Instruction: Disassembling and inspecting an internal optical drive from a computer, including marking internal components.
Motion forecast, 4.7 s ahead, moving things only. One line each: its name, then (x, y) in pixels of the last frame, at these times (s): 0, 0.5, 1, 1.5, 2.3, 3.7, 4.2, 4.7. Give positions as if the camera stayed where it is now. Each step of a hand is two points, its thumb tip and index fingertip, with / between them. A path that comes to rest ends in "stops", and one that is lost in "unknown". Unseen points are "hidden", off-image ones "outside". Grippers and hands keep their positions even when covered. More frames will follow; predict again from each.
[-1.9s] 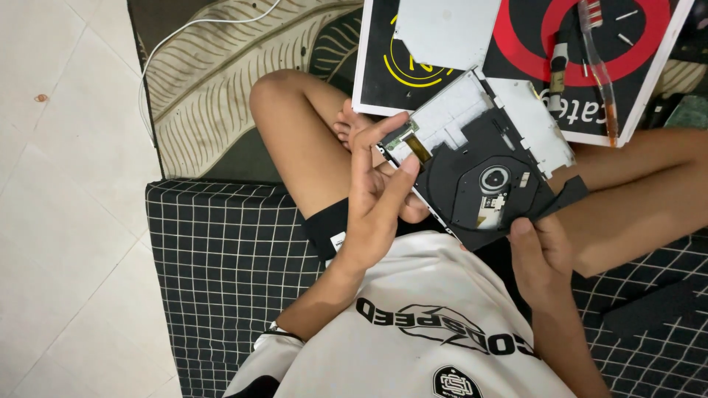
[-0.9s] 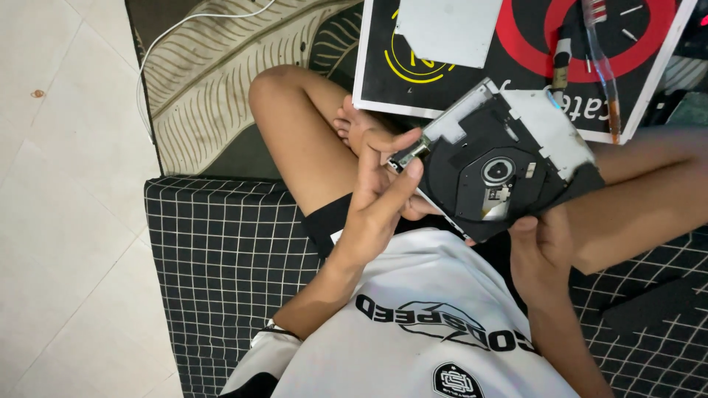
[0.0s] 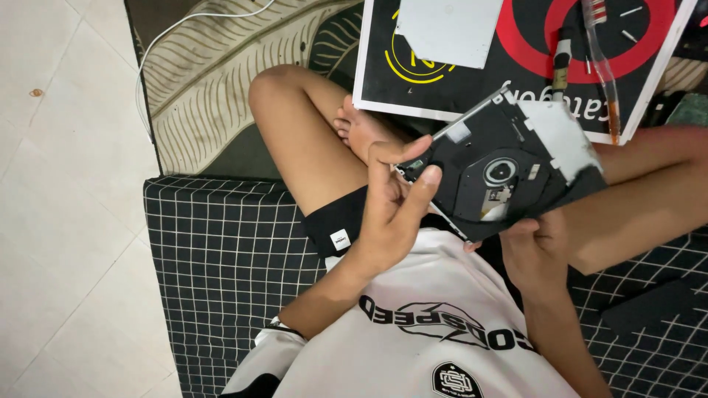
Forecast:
slim optical drive with black tray: (498, 166) (493, 154) (484, 156) (478, 150) (487, 157) (501, 150) (519, 132) (497, 122)
left hand: (436, 173)/(430, 144) (451, 190)/(412, 115) (438, 179)/(405, 128) (437, 171)/(406, 121) (450, 181)/(425, 108) (448, 172)/(428, 119) (473, 154)/(447, 107) (433, 143)/(408, 106)
right hand: (522, 222)/(508, 185) (525, 215)/(510, 191) (526, 208)/(586, 148) (519, 193)/(570, 141) (544, 207)/(569, 146) (558, 194)/(561, 162) (647, 129)/(687, 116) (557, 137)/(608, 104)

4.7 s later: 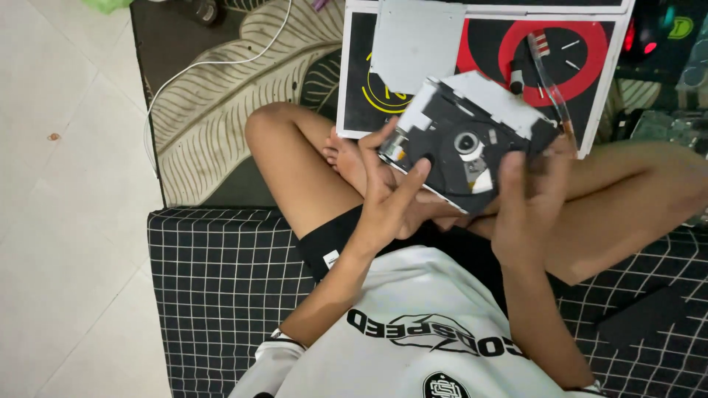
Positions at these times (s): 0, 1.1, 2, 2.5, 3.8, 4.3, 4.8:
slim optical drive with black tray: (468, 142) (482, 159) (487, 158) (492, 151) (468, 160) (493, 176) (487, 172)
left hand: (413, 162)/(390, 132) (440, 208)/(424, 132) (431, 202)/(420, 131) (426, 193)/(421, 126) (437, 196)/(426, 136) (461, 215)/(455, 155) (456, 214)/(445, 150)
right hand: (521, 152)/(561, 121) (562, 142)/(553, 108) (563, 139)/(553, 104) (572, 136)/(566, 99) unknown

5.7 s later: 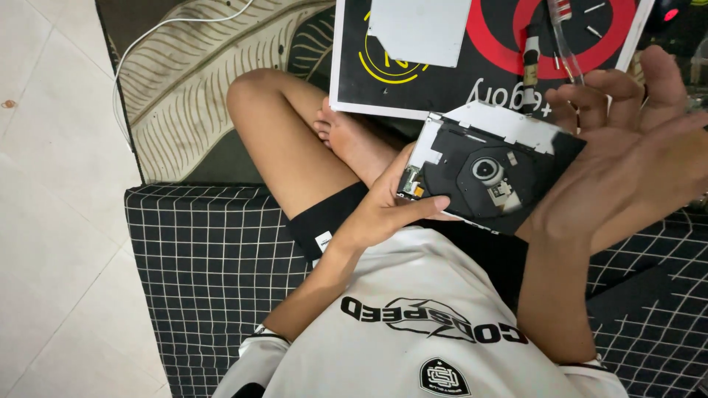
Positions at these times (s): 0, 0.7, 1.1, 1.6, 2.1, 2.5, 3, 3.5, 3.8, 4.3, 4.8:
slim optical drive with black tray: (489, 168) (484, 151) (496, 168) (487, 157) (486, 164) (463, 158) (446, 153) (448, 152) (457, 152) (454, 158) (453, 159)
left hand: (443, 207)/(444, 144) (459, 201)/(447, 130) (464, 205)/(464, 149) (448, 198)/(447, 136) (453, 199)/(459, 145) (428, 195)/(432, 141) (410, 182)/(409, 131) (413, 178)/(415, 130) (419, 189)/(424, 137) (417, 199)/(424, 144) (415, 202)/(419, 144)
right hand: (664, 115)/(661, 59) (593, 198)/(552, 197) (697, 126)/(690, 43) outside (699, 102)/(661, 24) (631, 115)/(586, 83) (501, 143)/(508, 134) (508, 140)/(527, 118) (526, 150)/(534, 116) (544, 153)/(545, 122) (552, 148)/(549, 140)

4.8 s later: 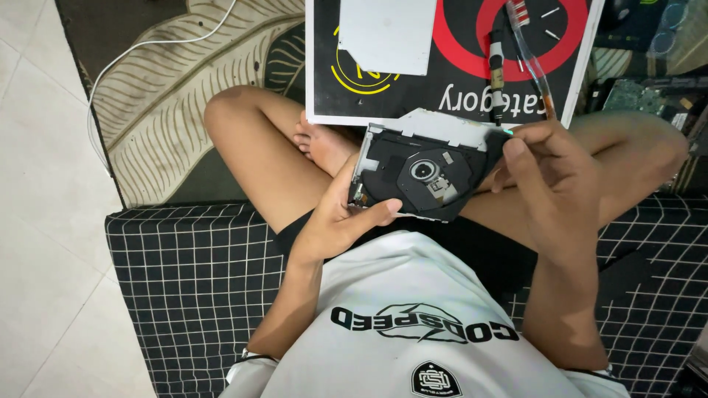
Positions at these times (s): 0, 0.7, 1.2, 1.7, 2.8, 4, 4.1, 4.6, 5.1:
slim optical drive with black tray: (425, 166) (418, 164) (415, 161) (450, 172) (422, 162) (419, 148) (418, 142) (417, 125) (378, 120)
left hand: (393, 209)/(392, 154) (389, 205)/(386, 150) (390, 206)/(382, 148) (418, 210)/(411, 155) (398, 208)/(393, 156) (390, 181)/(383, 137) (389, 177)/(382, 133) (388, 164)/(370, 134) (360, 175)/(335, 138)
right hand: (512, 148)/(509, 142) (507, 145)/(503, 149) (501, 149)/(496, 144) (610, 115)/(606, 48) (507, 147)/(522, 131) (470, 159)/(439, 155) (470, 153)/(438, 153) (468, 155)/(447, 140) (482, 142)/(482, 123)

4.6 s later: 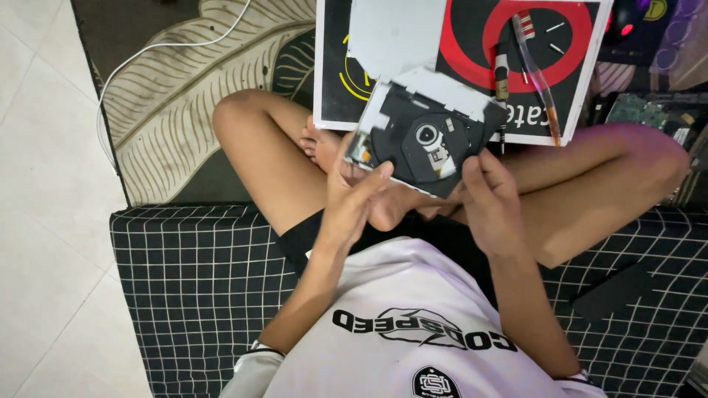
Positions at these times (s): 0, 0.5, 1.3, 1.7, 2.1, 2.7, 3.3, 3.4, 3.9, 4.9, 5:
slim optical drive with black tray: (423, 133) (385, 126) (381, 140) (381, 138) (377, 138) (395, 139) (349, 141) (331, 149) (349, 156) (320, 108) (326, 108)
silver metal drive cover plate: (396, 33) (396, 33) (396, 33) (396, 33) (396, 33) (396, 33) (396, 33) (396, 33) (393, 16) (389, 85) (420, 90)
left hand: (394, 169)/(377, 140) (366, 180)/(343, 143) (361, 200)/(337, 162) (358, 201)/(337, 158) (353, 199)/(336, 150) (360, 180)/(359, 160) (336, 167)/(334, 146) (322, 171)/(326, 152) (330, 171)/(336, 158) (314, 134)/(308, 118) (321, 135)/(313, 116)
right hand: (471, 163)/(452, 148) (485, 149)/(485, 132) (503, 172)/(493, 166) (506, 169)/(492, 180) (507, 174)/(498, 186) (429, 193)/(425, 176) (475, 148)/(463, 130) (532, 71)/(521, 63) (404, 43)/outside (425, 127)/(419, 88) (452, 117)/(449, 96)

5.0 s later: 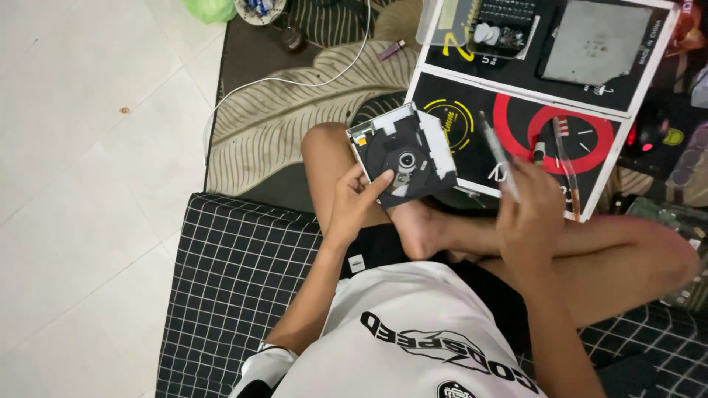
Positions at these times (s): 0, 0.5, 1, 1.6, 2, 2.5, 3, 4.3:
slim optical drive with black tray: (402, 155) (447, 174) (486, 152) (470, 174) (459, 190) (457, 251) (460, 245) (468, 255)
silver metal drive cover plate: (499, 155) (511, 186) (492, 189) (487, 184) (472, 212) (477, 195) (479, 190) (490, 186)
left hand: (392, 174)/(388, 158) (444, 185)/(446, 169) (447, 194)/(454, 165) (445, 195)/(452, 166) (425, 211)/(436, 182) (429, 196)/(434, 172) (438, 179)/(437, 184) (438, 180)/(443, 169)
right hand: (504, 186)/(504, 169) (521, 221)/(546, 204) (513, 218)/(531, 199) (505, 212)/(548, 195) (507, 234)/(516, 232) (504, 218)/(506, 219) (511, 198)/(504, 213) (531, 217)/(522, 222)

